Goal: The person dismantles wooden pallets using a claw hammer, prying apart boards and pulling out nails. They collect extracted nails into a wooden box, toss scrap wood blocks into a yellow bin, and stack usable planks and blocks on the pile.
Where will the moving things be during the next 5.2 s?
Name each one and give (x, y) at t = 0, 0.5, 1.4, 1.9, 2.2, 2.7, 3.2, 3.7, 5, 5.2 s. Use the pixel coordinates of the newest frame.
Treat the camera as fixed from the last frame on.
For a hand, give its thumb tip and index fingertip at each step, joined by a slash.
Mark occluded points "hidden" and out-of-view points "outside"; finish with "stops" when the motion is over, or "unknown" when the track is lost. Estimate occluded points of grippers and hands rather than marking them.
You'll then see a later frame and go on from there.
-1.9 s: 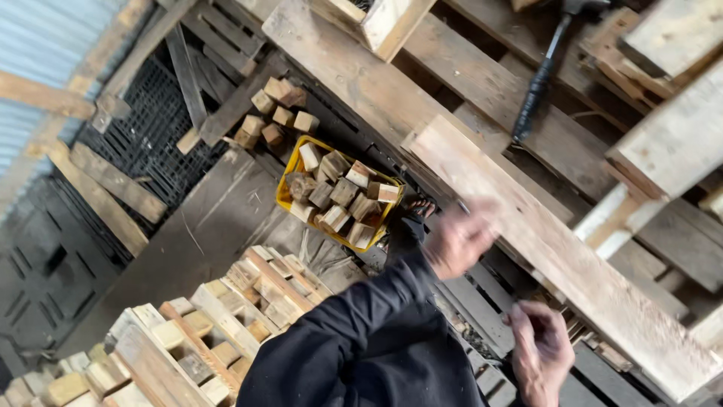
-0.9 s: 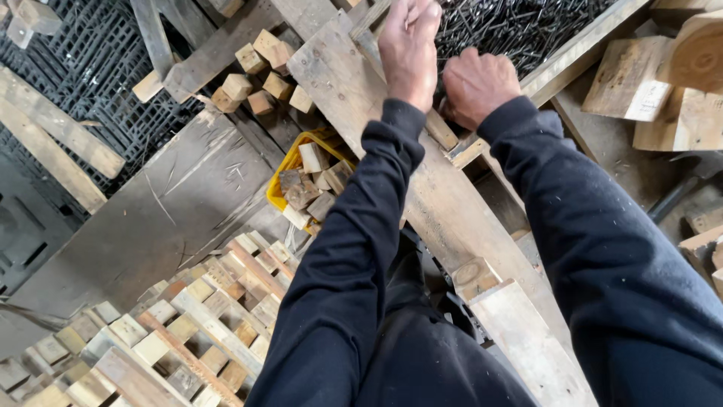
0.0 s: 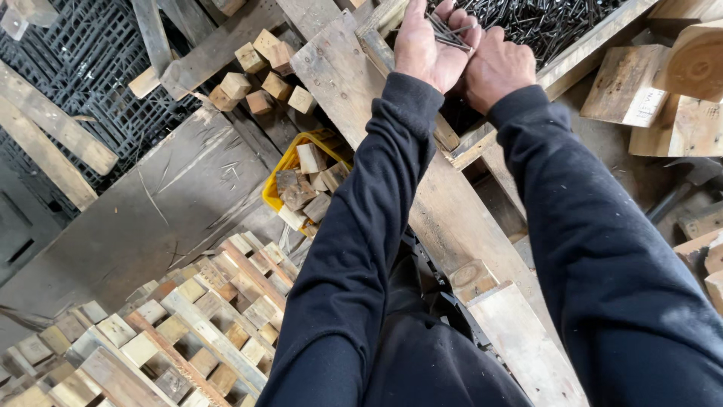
claw hammer with black grip: (676, 194) (676, 194) (676, 194) (676, 194) (676, 194) (676, 194) (636, 235) outside outside outside
handful of nails: (448, 33) (456, 46) (478, 61) (489, 119) (535, 253) (593, 305) (559, 293) (505, 405) outside outside
left hand: outside/(445, 0) outside (485, 1)/(501, 24) (498, 74)/(510, 95) (544, 216)/(553, 233) (607, 281)/(610, 285) (584, 276)/(597, 275) (522, 398)/(535, 389) outside outside
right hand: (456, 66)/(480, 44) (491, 58)/(501, 64) (493, 39)/(497, 48) (590, 136)/(581, 140) (624, 288)/(619, 285) (633, 305)/(620, 299) (594, 263)/(607, 267) outside outside outside

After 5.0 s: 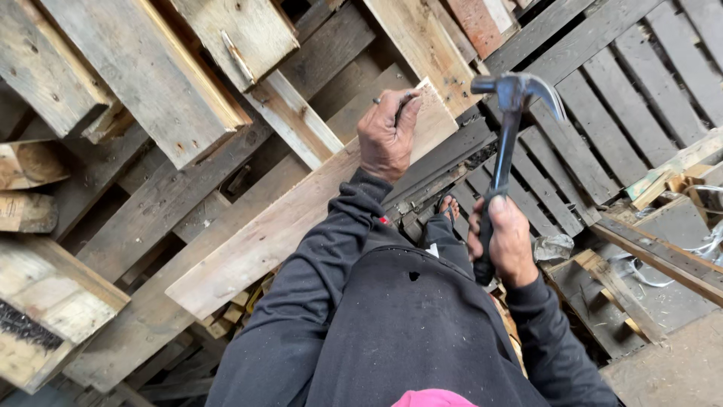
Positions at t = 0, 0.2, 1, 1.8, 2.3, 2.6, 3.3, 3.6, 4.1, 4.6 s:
claw hammer with black grip: (505, 153) (490, 157) (485, 161) (523, 188) (482, 163) (646, 276) (683, 329) (482, 158) (490, 157) (467, 179)
handful of nails: (401, 107) (398, 111) (384, 122) hidden hidden hidden hidden hidden hidden hidden
left hand: (420, 101)/(414, 96) (417, 102)/(412, 98) (407, 110)/(400, 106) (430, 102)/(426, 96) (396, 87)/(399, 72) (369, 82)/(367, 59) (367, 68)/(370, 72) (372, 71)/(376, 64) (381, 68)/(382, 75) (377, 74)/(382, 68)
right hand: (495, 206)/(476, 214) (489, 195)/(469, 209) (483, 206)/(457, 221) (495, 242)/(491, 233) (506, 220)/(508, 226) (547, 235)/(524, 226) outside/(709, 243) (516, 191)/(511, 201) (497, 198)/(496, 207) (473, 225)/(470, 225)

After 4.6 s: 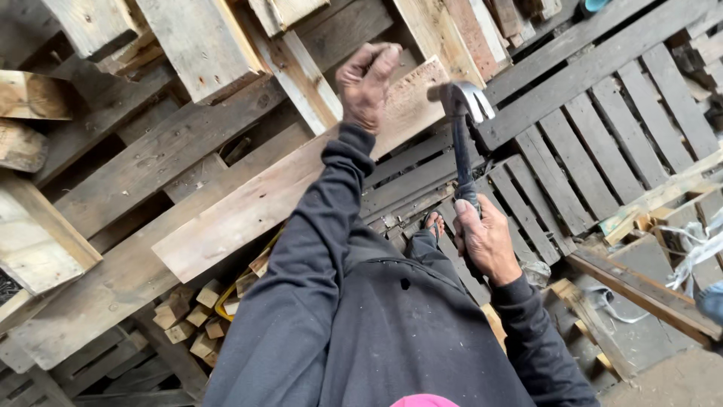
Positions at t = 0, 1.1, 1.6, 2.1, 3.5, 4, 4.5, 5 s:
claw hammer with black grip: (462, 158) (432, 73) (442, 110) (441, 116) (477, 200) (500, 182) (479, 159) (492, 150)
left hand: (390, 53)/(394, 50) (381, 91)/(382, 92) (383, 89)/(382, 91) (389, 91)/(383, 94) (424, 123)/(424, 113) (371, 86)/(368, 63) (365, 74)/(365, 60) (365, 70)/(363, 58)
right hand: (463, 208)/(460, 212) (445, 105)/(472, 132) (445, 119)/(478, 151) (452, 142)/(469, 167) (458, 238)/(458, 237) (493, 221)/(491, 219) (492, 193)/(504, 195) (510, 180)/(519, 182)

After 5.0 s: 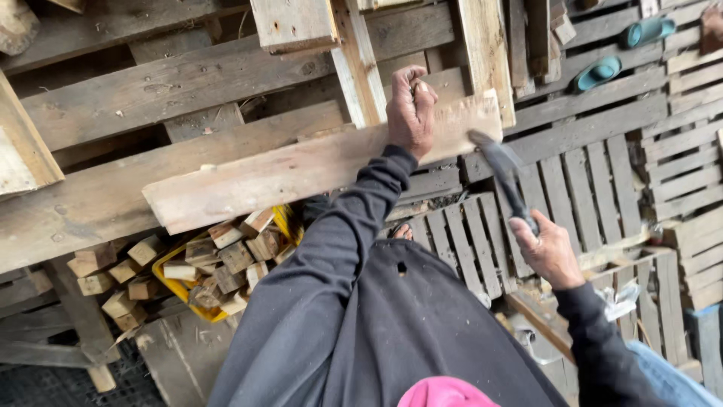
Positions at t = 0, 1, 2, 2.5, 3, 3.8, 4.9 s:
claw hammer with black grip: (512, 192) (506, 200) (404, 67) (365, 83) stops
long pale wooden plank: (322, 162) (322, 162) (343, 155) (342, 142) (344, 135) (349, 146) (350, 137)
left hand: (420, 83)/(422, 72) (420, 75)/(424, 68) (320, 200)/(278, 136) (313, 183)/(277, 128) (322, 175)/(292, 104) (321, 195)/(287, 130) (333, 174)/(302, 112)
right hand: (517, 223)/(523, 227) (504, 234)/(502, 247) (451, 85)/(468, 66) (401, 198)/(402, 190) (338, 169)/(345, 129) (364, 168)/(350, 117) (349, 164)/(342, 139)

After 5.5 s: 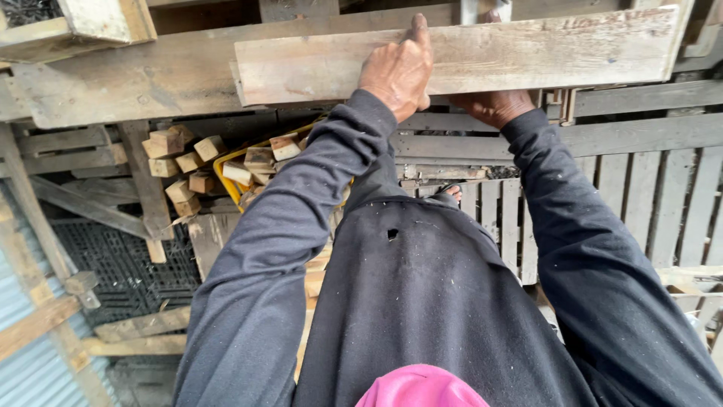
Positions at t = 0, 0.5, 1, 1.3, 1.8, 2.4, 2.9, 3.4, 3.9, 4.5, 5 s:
claw hammer with black grip: outside outside outside outside (516, 146) (549, 169) (624, 151) (524, 125) (525, 119) (546, 122) (533, 129)
handful of nails: hidden (427, 52) (427, 35) (413, 46) (426, 50) hidden hidden hidden hidden hidden hidden
left hand: (428, 108)/(414, 20) (419, 16)/(447, 13) (436, 14)/(449, 7) (420, 23)/(420, 29) (462, 49)/(456, 47) (479, 63)/(475, 56) (450, 10)/(455, 9) outside outside outside (460, 7)/(455, 16)
right hand: (447, 95)/(452, 48) outside outside (651, 1)/(685, 7) (500, 193)/(495, 196) (505, 203)/(499, 202) (519, 186)/(516, 196) (535, 172)/(529, 169) (546, 162)/(529, 174) (522, 173)/(509, 183) (513, 180)/(506, 191)

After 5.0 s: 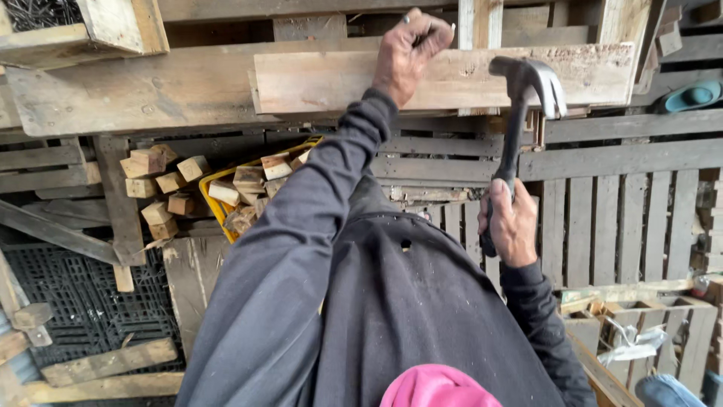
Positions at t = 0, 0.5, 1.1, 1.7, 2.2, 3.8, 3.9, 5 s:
claw hammer with black grip: (513, 141) (520, 163) (484, 151) (537, 108) (502, 135) hidden hidden hidden
long pale wooden plank: (444, 79) (444, 79) (444, 79) (444, 79) (444, 79) (444, 79) (444, 79) (459, 54)
left hand: (452, 37)/(446, 45) (441, 95)/(443, 86) (386, 26)/(393, 27) (396, 23)/(398, 18) (391, 14)/(391, 5) unknown
right hand: (498, 186)/(492, 197) (491, 212)/(486, 212) (478, 189)/(481, 202) (546, 162)/(538, 178) (514, 184)/(508, 188) outside (366, 117)/(345, 103) (332, 97)/(318, 79)

